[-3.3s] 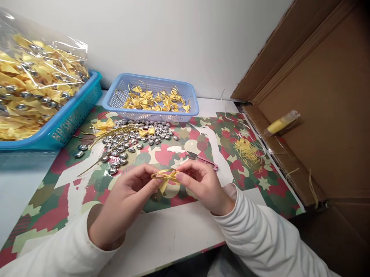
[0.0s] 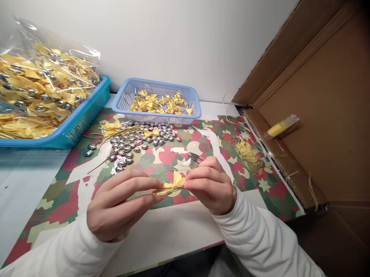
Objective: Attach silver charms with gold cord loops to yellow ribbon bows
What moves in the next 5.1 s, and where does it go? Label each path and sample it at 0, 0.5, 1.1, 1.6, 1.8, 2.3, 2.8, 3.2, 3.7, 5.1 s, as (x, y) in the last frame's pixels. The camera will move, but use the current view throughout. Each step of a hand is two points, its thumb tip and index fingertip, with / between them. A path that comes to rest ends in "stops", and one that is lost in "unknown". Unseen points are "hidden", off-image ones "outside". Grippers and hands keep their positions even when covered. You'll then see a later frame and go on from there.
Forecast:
yellow ribbon bow: (175, 182) (171, 191) (170, 193) (172, 179) (173, 179) (174, 178) (175, 176) (174, 184) (174, 184) (180, 188)
gold cord loop: (163, 192) (185, 202) (184, 199) (183, 171) (184, 171) (187, 172) (194, 169) (184, 169) (188, 175) hidden
left hand: (154, 197)/(165, 204) (173, 185)/(170, 176) (173, 183)/(167, 181) (172, 176)/(165, 175) (171, 177)/(166, 174) (171, 176)/(165, 173) (171, 176)/(166, 176) (176, 178)/(174, 172) (169, 174)/(168, 176) (174, 181)/(178, 183)
right hand: (189, 184)/(181, 189) (189, 195)/(178, 197) (183, 191)/(177, 198) (190, 175)/(189, 180) (193, 174)/(190, 178) (196, 176)/(192, 183) (210, 166)/(205, 176) (190, 170)/(186, 176) (201, 164)/(209, 177) (184, 169)/(188, 181)

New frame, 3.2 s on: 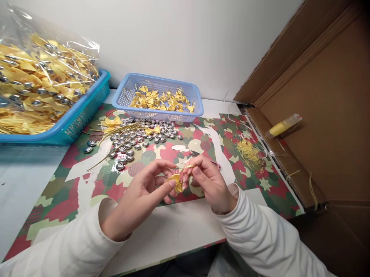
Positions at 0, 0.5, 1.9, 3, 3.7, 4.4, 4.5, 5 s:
yellow ribbon bow: (177, 182) (176, 183) (183, 187) (174, 172) stops
gold cord loop: (187, 168) (191, 173) hidden (178, 156) (175, 158) (170, 155) stops
pink thread snips: (213, 162) (213, 162) (213, 162) (189, 176) stops
left hand: (179, 177)/(176, 170) (171, 172)/(170, 174) (177, 180)/(180, 181) (172, 178)/(168, 182) (170, 184)/(169, 185) (172, 176)/(158, 182) (172, 177)/(158, 182) (173, 179)/(161, 184)
right hand: (194, 169)/(189, 174) (205, 162)/(212, 176) (187, 167)/(191, 180) (190, 180)/(193, 180) (187, 178)/(192, 180) (189, 181)/(192, 179) stops

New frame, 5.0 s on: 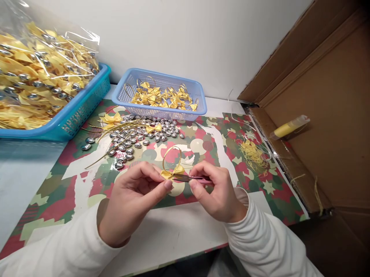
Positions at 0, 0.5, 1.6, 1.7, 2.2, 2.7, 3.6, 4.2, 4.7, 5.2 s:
yellow ribbon bow: (173, 173) (173, 175) (179, 182) (180, 180) (175, 177) (179, 179) (181, 181) (179, 188) (179, 185) (175, 179)
gold cord loop: (172, 157) (172, 157) (214, 161) (206, 159) (188, 164) (190, 223) (185, 188) (159, 164) (152, 165) (148, 159)
pink thread snips: (191, 179) (203, 168) (264, 137) (239, 138) (215, 156) hidden hidden (188, 182) (204, 167) (204, 165)
left hand: (174, 181)/(162, 186) (171, 180)/(159, 184) (177, 187)/(163, 192) (178, 185)/(164, 190) (172, 181)/(175, 180) (171, 190)/(182, 199) (172, 189)/(176, 196) (168, 190)/(169, 198) (168, 188)/(167, 197) (171, 181)/(163, 186)
right hand: (190, 183)/(192, 182) (189, 177)/(194, 162) (244, 133)/(245, 149) (223, 139)/(228, 153) (197, 163)/(196, 163) (216, 167)/(199, 180) (189, 176)/(208, 191) (189, 171)/(209, 188) (211, 159)/(205, 180) (189, 167)/(190, 172)

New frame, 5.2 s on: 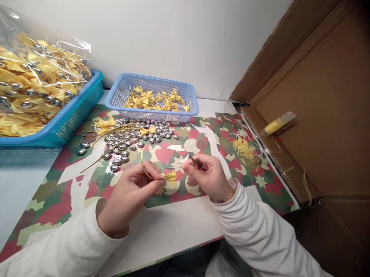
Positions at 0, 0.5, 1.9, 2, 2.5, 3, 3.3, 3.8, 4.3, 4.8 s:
gold cord loop: (142, 159) hidden hidden hidden hidden hidden hidden hidden hidden (132, 212)
pink thread snips: (195, 162) (186, 168) (191, 160) (196, 157) (190, 169) (199, 157) (212, 154) (190, 185) (183, 176) (219, 144)
left hand: (165, 179)/(158, 185) (171, 176)/(170, 168) (161, 172)/(164, 186) (161, 173)/(163, 187) (166, 176)/(166, 190) (161, 174)/(158, 192) (163, 173)/(162, 189) (167, 178)/(172, 184) (167, 178)/(170, 186) (154, 161)/(157, 173)
right hand: (182, 165)/(183, 170) (172, 173)/(175, 177) (182, 167)/(187, 177) (186, 163)/(189, 174) (175, 176)/(174, 179) (189, 157)/(191, 166) (194, 157)/(196, 153) (181, 176)/(176, 180) (177, 179)/(178, 180) (203, 143)/(207, 146)

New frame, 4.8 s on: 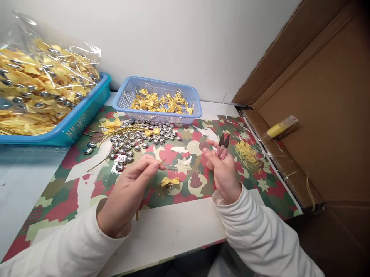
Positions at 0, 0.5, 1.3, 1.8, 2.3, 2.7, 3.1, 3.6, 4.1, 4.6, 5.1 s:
yellow ribbon bow: (170, 182) (170, 182) (168, 182) (170, 182) (174, 175) (173, 174) (175, 178) (175, 182) stops
gold cord loop: (138, 212) (128, 200) (136, 174) (140, 168) (145, 162) stops
silver charm: (169, 186) (169, 186) (169, 188) (170, 187) (173, 182) (172, 181) (176, 182) hidden hidden hidden hidden
pink thread snips: (223, 146) (213, 148) (190, 174) (181, 179) (192, 170) (198, 172) (193, 185) (193, 182) (198, 179) (192, 189) (190, 180)
left hand: (159, 162)/(162, 173) (144, 154)/(146, 160) (139, 156)/(142, 157) (139, 157)/(141, 158) (154, 164)/(148, 142) (173, 174)/(173, 182) (168, 173)/(170, 181) (176, 184)/(176, 182) (173, 184)/(180, 177) (173, 185)/(172, 182) (171, 184)/(173, 183)
right hand: (206, 145)/(210, 148) (199, 153)/(199, 153) (173, 184)/(175, 181) (173, 188)/(174, 178) (176, 179)/(179, 182) (179, 179)/(183, 174) (174, 188)/(176, 186) (175, 190)/(178, 185) (181, 182)/(184, 180) (179, 183)/(180, 184) (181, 181)/(185, 183)

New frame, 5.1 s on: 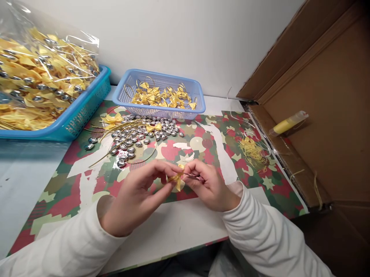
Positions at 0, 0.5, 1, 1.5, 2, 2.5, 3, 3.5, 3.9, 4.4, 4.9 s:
yellow ribbon bow: (179, 178) (176, 175) (173, 175) (174, 174) (178, 176) (177, 170) (178, 171) (195, 151) (187, 159) (177, 168) (180, 184)
silver charm: hidden hidden hidden hidden (181, 181) (179, 176) (177, 178) (177, 176) (155, 175) stops
pink thread snips: (194, 177) (191, 172) (191, 175) (193, 173) (199, 172) (200, 172) (202, 170) (215, 151) (209, 157) (202, 186) (196, 199)
left hand: (174, 181)/(175, 180) (175, 177)/(166, 166) (175, 177)/(164, 164) (176, 176)/(165, 164) (177, 176)/(178, 168) (182, 174)/(172, 165) (179, 178)/(162, 178) (180, 177)/(174, 176) (168, 171)/(166, 173) (170, 169)/(170, 179) (174, 183)/(179, 186)
right hand: (184, 178)/(188, 181) (189, 178)/(192, 179) (188, 178)/(193, 182) (189, 176)/(196, 180) (182, 173)/(184, 177) (183, 173)/(188, 179) (185, 170)/(192, 179) (202, 150)/(206, 159) (193, 158)/(197, 165) (196, 174)/(182, 175) (194, 183)/(180, 182)

